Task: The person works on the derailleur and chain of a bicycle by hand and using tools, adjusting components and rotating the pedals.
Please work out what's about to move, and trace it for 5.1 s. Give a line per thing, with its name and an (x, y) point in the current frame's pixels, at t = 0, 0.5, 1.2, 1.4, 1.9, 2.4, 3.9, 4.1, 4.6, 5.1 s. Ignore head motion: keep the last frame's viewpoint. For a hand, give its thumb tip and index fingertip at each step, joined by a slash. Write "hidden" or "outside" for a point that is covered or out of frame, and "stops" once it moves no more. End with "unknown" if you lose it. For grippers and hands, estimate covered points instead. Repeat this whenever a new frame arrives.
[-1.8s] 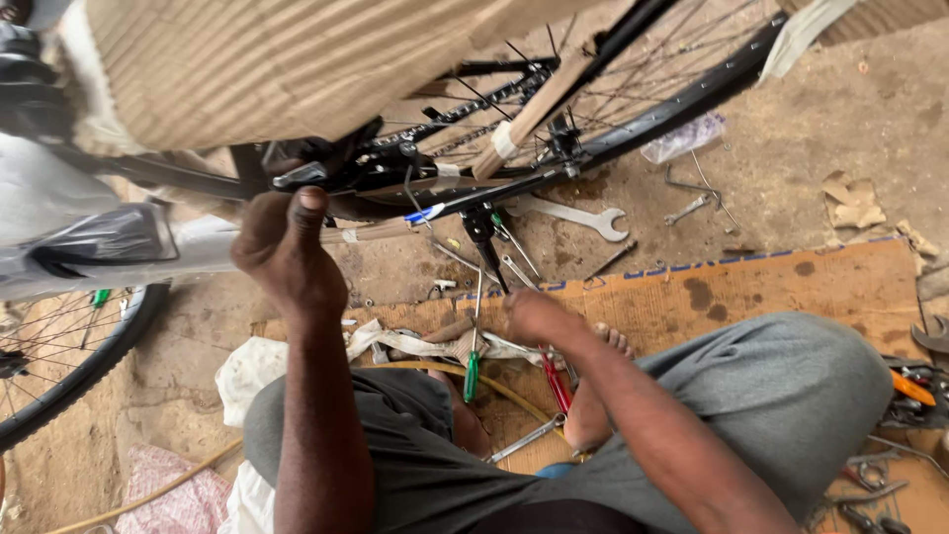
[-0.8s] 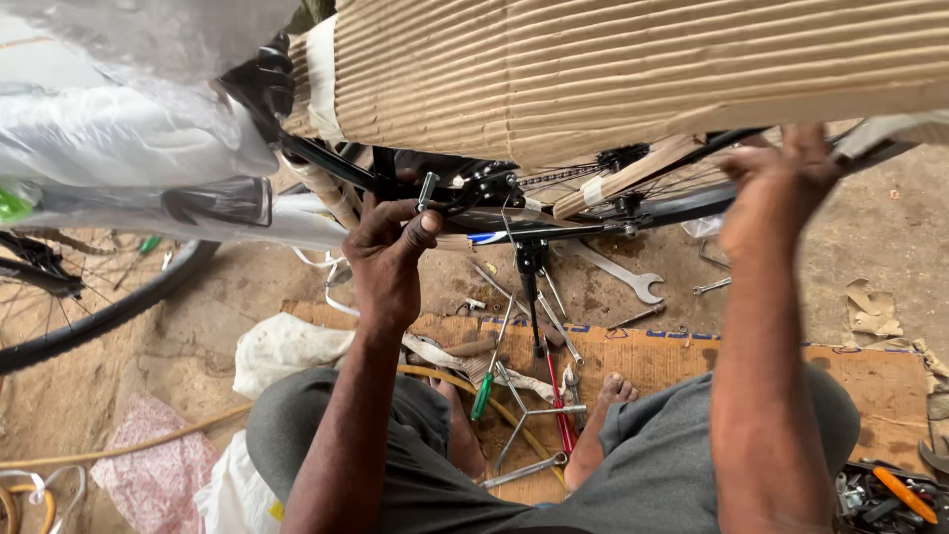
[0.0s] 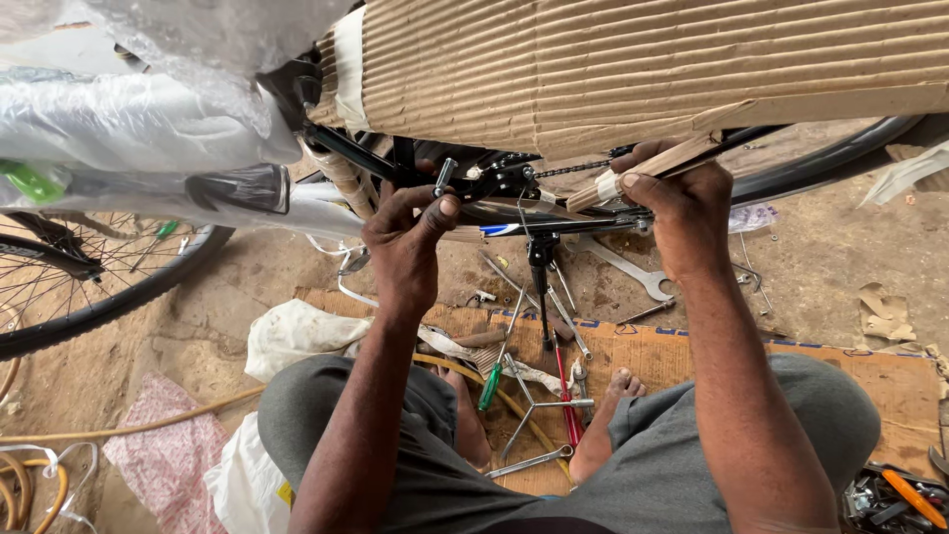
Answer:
bicycle wrapped in cardboard and plastic: (430, 163) (425, 160) (421, 159) (422, 158) (417, 157) (413, 155) (410, 162) (410, 161) (409, 166) (417, 161)
left hand: (450, 206)/(448, 198) (456, 209)/(449, 196) (444, 186)/(441, 176) (445, 181)/(441, 173) (441, 179)/(439, 174) (439, 183)/(432, 185) (447, 192)/(457, 178) (444, 192)/(448, 176) (426, 177)/(426, 189) (418, 174)/(415, 194)
right hand: (633, 184)/(630, 161) (631, 179)/(632, 153) (625, 180)/(625, 160) (627, 174)/(629, 157) (624, 170)/(628, 158) (626, 170)/(635, 160) (467, 185)/(475, 165) (478, 179)/(473, 163) (591, 250)/(583, 235) (801, 160)/(821, 150)

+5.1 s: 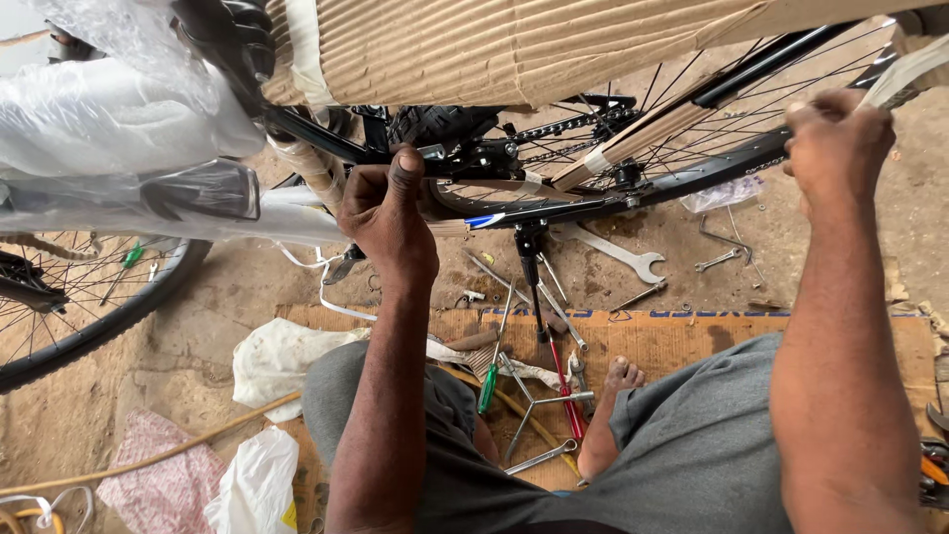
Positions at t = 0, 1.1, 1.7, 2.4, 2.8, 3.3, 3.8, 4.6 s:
bicycle wrapped in cardboard and plastic: (400, 145) (439, 131) (437, 131) (435, 131) (435, 132) (434, 133) (433, 131) (420, 131)
left hand: (404, 155)/(403, 178) (417, 178)/(398, 195) (418, 177)/(397, 199) (419, 177)/(400, 198) (417, 177)/(399, 198) (416, 175)/(398, 199) (405, 157)/(398, 193) (416, 163)/(415, 196)
right hand: (795, 113)/(812, 102) (662, 123)/(675, 132) (666, 138)/(674, 148) (669, 149)/(672, 148) (666, 148)/(676, 154) (668, 150)/(675, 154) (663, 143)/(676, 147) (887, 40)/(830, 56)

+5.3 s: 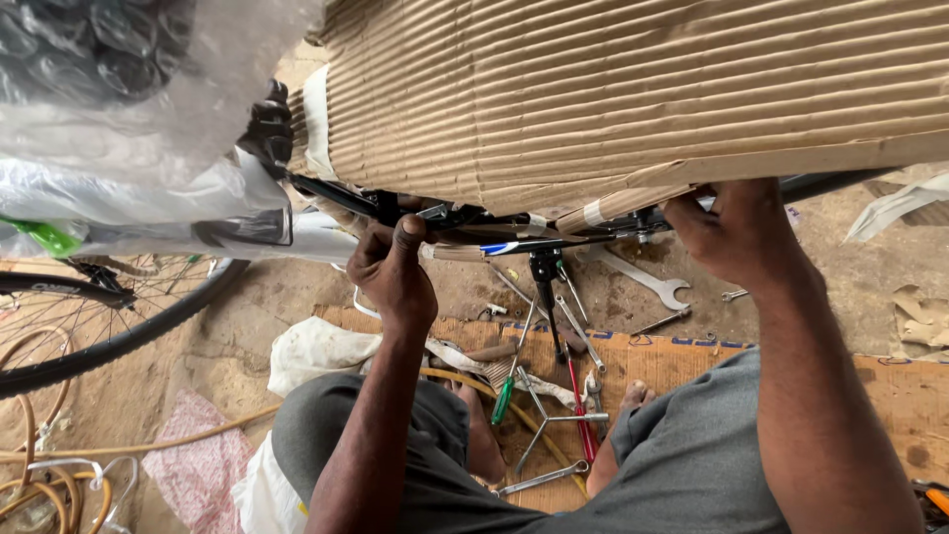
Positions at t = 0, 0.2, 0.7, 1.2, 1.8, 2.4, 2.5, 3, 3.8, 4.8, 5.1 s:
bicycle wrapped in cardboard and plastic: (423, 185) (423, 184) (421, 184) (420, 182) (422, 182) (418, 180) (423, 187) (413, 179) (407, 173) hidden hidden
left hand: (410, 222)/(412, 246) (410, 222)/(412, 248) (410, 223)/(412, 245) (406, 218)/(408, 247) (408, 208)/(407, 245) (404, 203)/(399, 237) (409, 217)/(404, 250) (398, 199)/(395, 234) (402, 194)/(397, 229) unknown
right hand: (668, 202)/(684, 134) (740, 173)/(744, 126) (883, 131)/(913, 99) (870, 132)/(894, 102) (869, 130)/(887, 102) (908, 138)/(918, 115) (911, 135)/(920, 113) (918, 135)/(919, 114) (811, 159)/(819, 134) (578, 405)/(573, 394) (543, 415)/(539, 407)

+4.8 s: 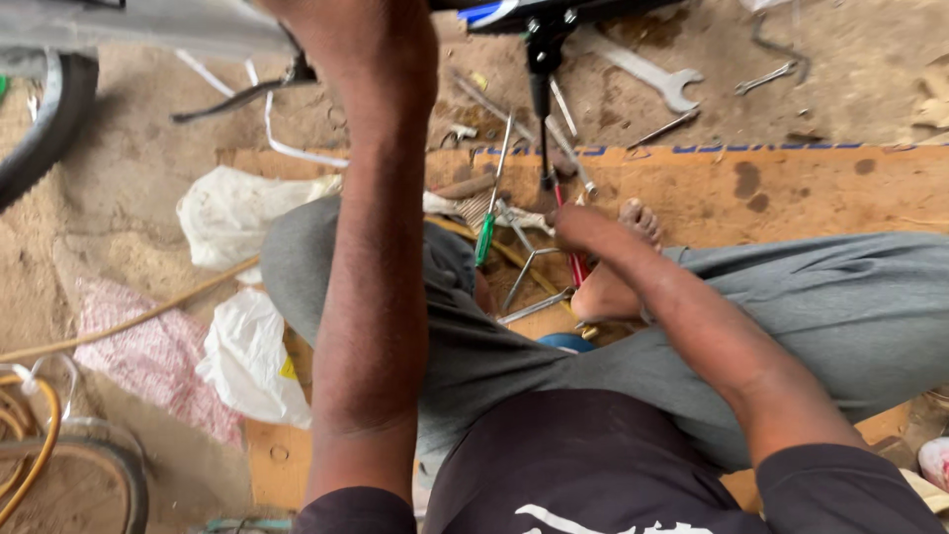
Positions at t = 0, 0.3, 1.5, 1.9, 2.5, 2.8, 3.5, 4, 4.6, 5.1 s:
Y-shaped socket wrench: (532, 252) (521, 257) (652, 33) (613, 12) (604, 28) (602, 38) outside outside outside outside
right hand: (564, 243)/(557, 232) (526, 258)/(520, 251) (552, 59)/(548, 19) (540, 51)/(545, 8) (530, 41)/outside (515, 31)/outside (539, 15)/outside stops

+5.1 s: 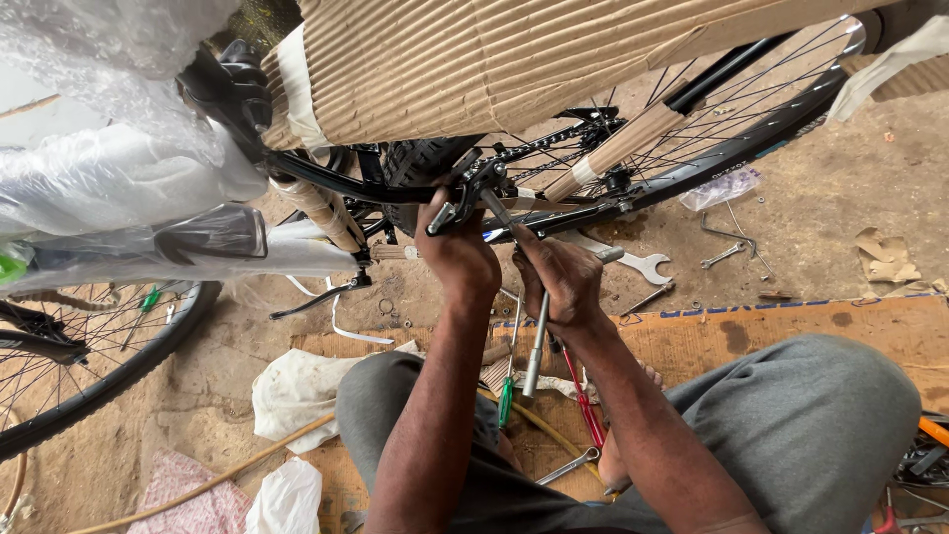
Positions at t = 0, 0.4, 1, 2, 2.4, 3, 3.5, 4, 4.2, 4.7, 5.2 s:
bicycle wrapped in cardboard and plastic: (397, 172) (396, 177) (410, 159) (415, 162) (409, 160) (392, 185) (380, 183) (379, 184) (388, 187) (410, 171) (410, 174)
Y-shaped socket wrench: (549, 270) (550, 269) (567, 269) (584, 275) (574, 276) (527, 353) (535, 401) (529, 412) stops
left hand: (440, 189)/(451, 178) (461, 215)/(455, 197) (472, 159)/(477, 150) (471, 163)/(445, 146) (459, 170)/(469, 163) (457, 255)/(359, 204) (416, 198)/(382, 185) (434, 221)/(384, 186) (430, 201)/(394, 193) (429, 208)/(399, 196) (439, 212)/(395, 183)
right hand: (518, 251)/(520, 222) (525, 253)/(524, 227) (529, 251)/(528, 222) (532, 249)/(531, 222) (530, 255)/(532, 226) (513, 342)/(508, 324) (541, 409)/(512, 373) (625, 315)/(613, 282) (709, 215)/(704, 188) (846, 80)/(806, 86) (658, 151)/(647, 133)

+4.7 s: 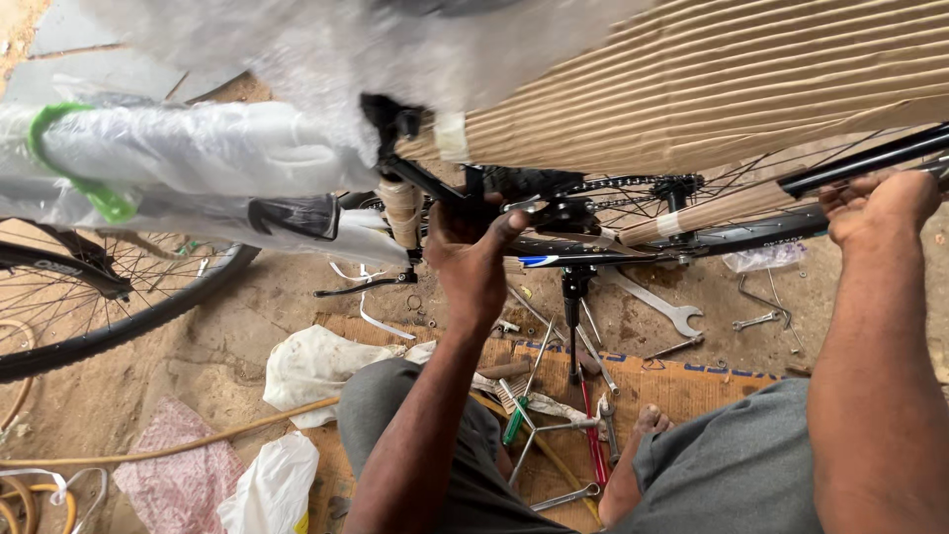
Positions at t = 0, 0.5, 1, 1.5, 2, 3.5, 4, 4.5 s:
bicycle wrapped in cardboard and plastic: (482, 175) (499, 179) (506, 170) (501, 173) (501, 173) (548, 207) (567, 225) (585, 242)
left hand: (519, 215)/(485, 197) (528, 221)/(485, 184) (517, 211)/(479, 181) (514, 211)/(477, 186) (508, 194)/(471, 181) (485, 239)/(483, 220) unknown
right hand: (911, 176)/(871, 174) (733, 206)/(726, 187) (735, 216)/(726, 184) (733, 222)/(724, 191) (727, 221)/(723, 190) (802, 339)/(799, 325) outside outside

